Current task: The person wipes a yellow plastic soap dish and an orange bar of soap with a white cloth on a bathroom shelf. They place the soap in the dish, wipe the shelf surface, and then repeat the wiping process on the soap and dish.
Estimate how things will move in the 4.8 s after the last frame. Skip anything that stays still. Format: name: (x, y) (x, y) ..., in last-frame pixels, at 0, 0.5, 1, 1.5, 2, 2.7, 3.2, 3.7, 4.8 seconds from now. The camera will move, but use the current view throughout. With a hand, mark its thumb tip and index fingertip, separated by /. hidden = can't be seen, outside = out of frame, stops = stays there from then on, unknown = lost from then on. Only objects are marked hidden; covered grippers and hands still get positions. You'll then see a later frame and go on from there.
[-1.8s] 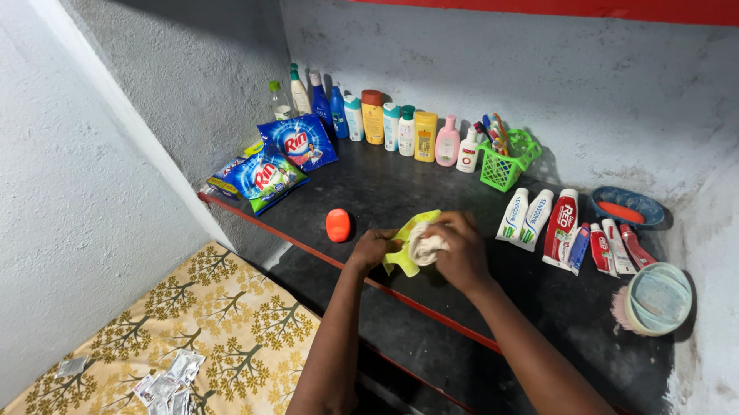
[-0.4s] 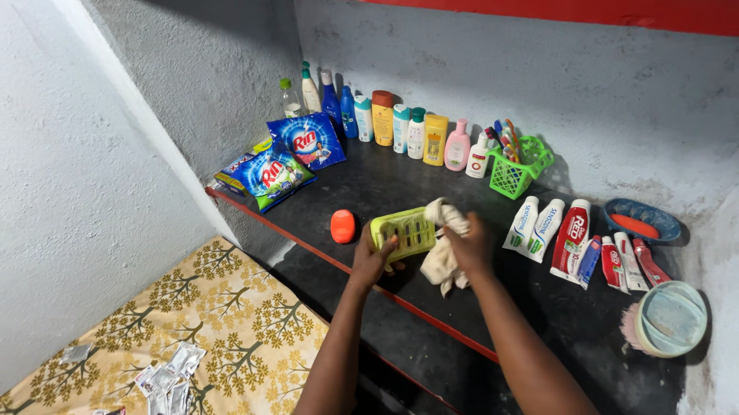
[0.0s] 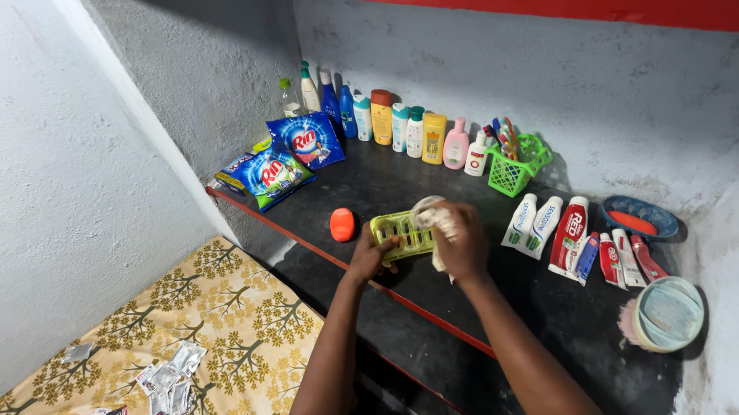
yellow plastic soap dish: (403, 235) (394, 232) (387, 236) (388, 233) (396, 232) (393, 236) (395, 237) (398, 236) (396, 242)
white cloth: (438, 232) (420, 225) (399, 219) (385, 231) (377, 249) (372, 243) (397, 265) (387, 255) (429, 250)
left hand: (397, 236)/(384, 220) (396, 237)/(387, 220) (394, 243)/(387, 224) (386, 243)/(380, 224) (356, 229)/(370, 225) (358, 229)/(372, 226) (358, 227)/(371, 226) (360, 225)/(375, 227) (375, 228)/(374, 220)
right hand: (436, 229)/(437, 205) (429, 226)/(424, 212) (405, 225)/(401, 215) (390, 231)/(384, 221) (383, 259)/(369, 257) (377, 241)/(367, 236) (400, 264)/(390, 261) (393, 255)/(385, 247) (424, 228)/(426, 219)

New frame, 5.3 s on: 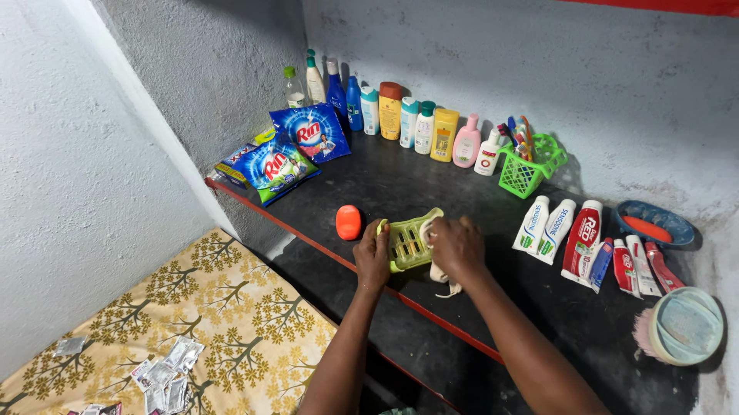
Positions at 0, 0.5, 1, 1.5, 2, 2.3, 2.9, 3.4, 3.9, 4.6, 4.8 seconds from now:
white cloth: (440, 267) (446, 256) (447, 267) (447, 248) (445, 266) (457, 270) (452, 291) (414, 259) (413, 259) (422, 269) (414, 273)
left hand: (386, 228)/(385, 222) (386, 230)/(385, 223) (387, 230)/(386, 222) (383, 233)/(384, 223) (385, 233)/(386, 223) (386, 234)/(389, 225) (386, 236)/(388, 224) (382, 238)/(386, 222) (390, 241)/(394, 223) stops
right hand: (431, 239)/(435, 234) (440, 219)/(437, 212) (445, 233)/(440, 224) (452, 218)/(462, 198) (432, 231)/(433, 225) (450, 244)/(449, 238) (437, 239)/(445, 235) (416, 269)/(419, 268) (418, 274)/(415, 275) (419, 251)/(423, 241) (408, 247)/(410, 240)

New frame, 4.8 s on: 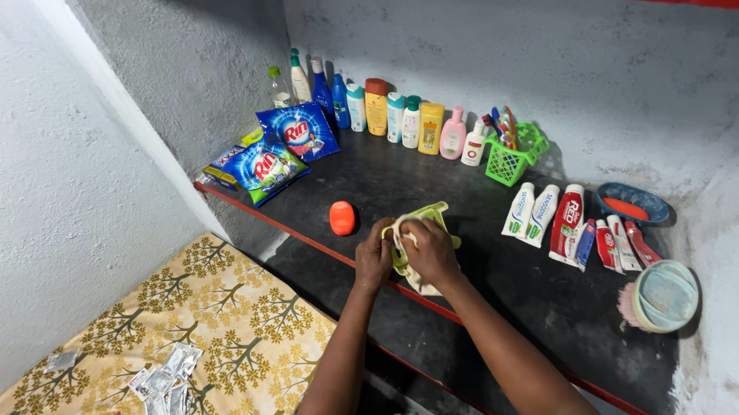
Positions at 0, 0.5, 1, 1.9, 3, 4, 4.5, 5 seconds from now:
yellow plastic soap dish: (416, 227) (414, 225) (406, 234) (411, 237) (414, 236) (407, 225) (404, 204) (415, 217)
white cloth: (410, 262) (409, 266) (419, 264) (436, 264) (433, 269) (425, 265) (472, 229) (451, 220)
left hand: (388, 234)/(390, 217) (388, 235)/(390, 219) (389, 235)/(392, 219) (391, 234)/(391, 220) (392, 233)/(391, 219) (383, 232)/(381, 213) (404, 245)/(418, 231) (393, 243)/(390, 220)
right hand: (403, 237)/(405, 230) (404, 235)/(410, 231) (415, 231)/(418, 227) (435, 218)/(434, 211) (428, 237)/(436, 238) (435, 247)/(434, 234) (476, 188)/(479, 185) (452, 187)/(456, 184)

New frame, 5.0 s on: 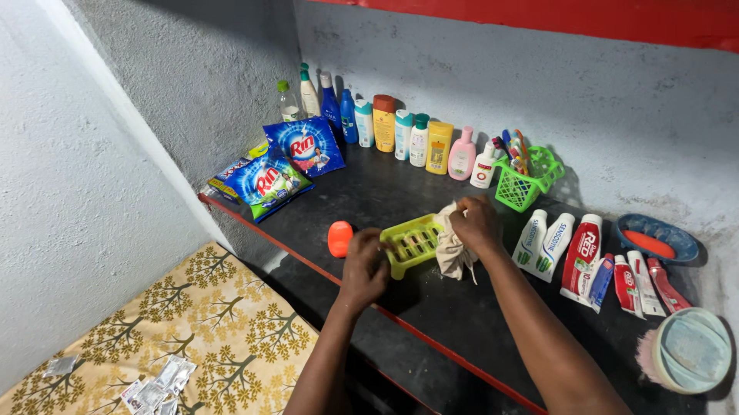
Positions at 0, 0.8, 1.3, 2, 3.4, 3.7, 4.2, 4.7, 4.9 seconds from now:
yellow plastic soap dish: (413, 242) (403, 244) (390, 249) (395, 249) (398, 248) (393, 247) (399, 247) stops
white cloth: (453, 246) (435, 219) (400, 244) (408, 239) (427, 247) (405, 238) (430, 251) (426, 246) (422, 249)
left hand: (389, 268)/(387, 243) (402, 270)/(372, 224) (400, 276)/(372, 229) (405, 276)/(374, 231) (401, 274)/(372, 228) stops
right hand: (456, 210)/(461, 207) (421, 203)/(434, 192) (406, 251)/(397, 247) (408, 235)/(396, 232) (422, 234)/(406, 231) (415, 243)/(400, 237) (425, 231)/(409, 229) (428, 238)/(412, 232) (429, 248)/(416, 246)

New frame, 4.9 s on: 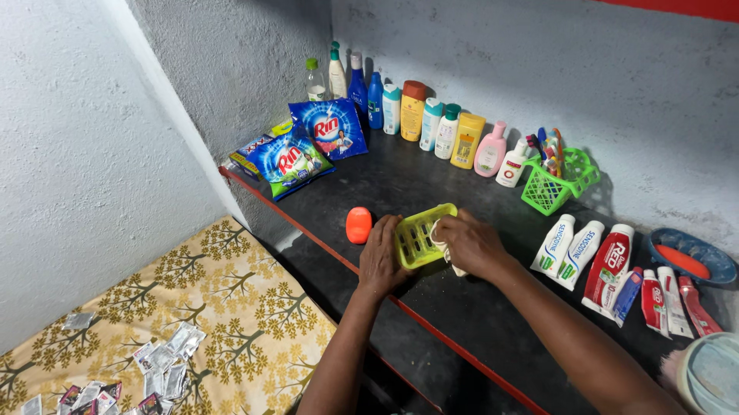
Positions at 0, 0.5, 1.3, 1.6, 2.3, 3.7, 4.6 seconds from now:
white cloth: (445, 243) (431, 246) (453, 268) (433, 276) (454, 316) (481, 288) (452, 284)
left hand: (420, 265)/(397, 217) (419, 265)/(398, 216) (421, 264)/(402, 219) (416, 264)/(397, 217) (418, 262)/(386, 210) (432, 277)/(411, 218) (367, 233)/(341, 211)
right hand: (452, 244)/(438, 240) (437, 247)/(420, 240) (451, 245)/(440, 239) (423, 259)/(413, 249) (433, 302)/(437, 293) (466, 253)/(481, 255) (429, 249)/(433, 241)

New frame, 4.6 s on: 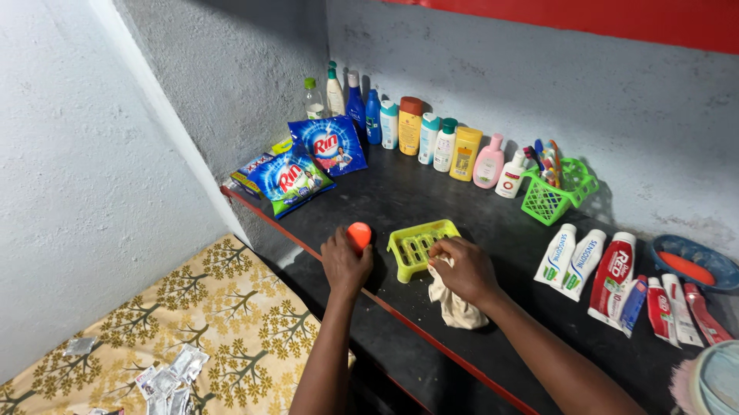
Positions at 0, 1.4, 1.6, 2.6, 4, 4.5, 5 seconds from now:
yellow plastic soap dish: (423, 246) (431, 243) (437, 241) (604, 290) outside outside outside
white cloth: (455, 299) (462, 295) (463, 296) (661, 412) outside (661, 414) (684, 389)
orange bar of soap: (359, 236) (426, 244) (433, 241) (599, 289) outside outside outside
pale blue scrub brush with pink bristles: (711, 380) (711, 380) (711, 380) (725, 354) (631, 331) (638, 331) (638, 331)
left hand: (368, 249)/(342, 227) (425, 274)/(394, 217) (431, 270)/(402, 215) (591, 322)/(570, 252) outside/(701, 280) (648, 266)/(647, 265) (660, 291)/(676, 292)
right hand: (431, 263)/(435, 256) (447, 257)/(460, 230) (453, 258)/(466, 226) (671, 360)/(732, 351) (650, 402)/(658, 388) (704, 369)/outside (703, 331)/outside

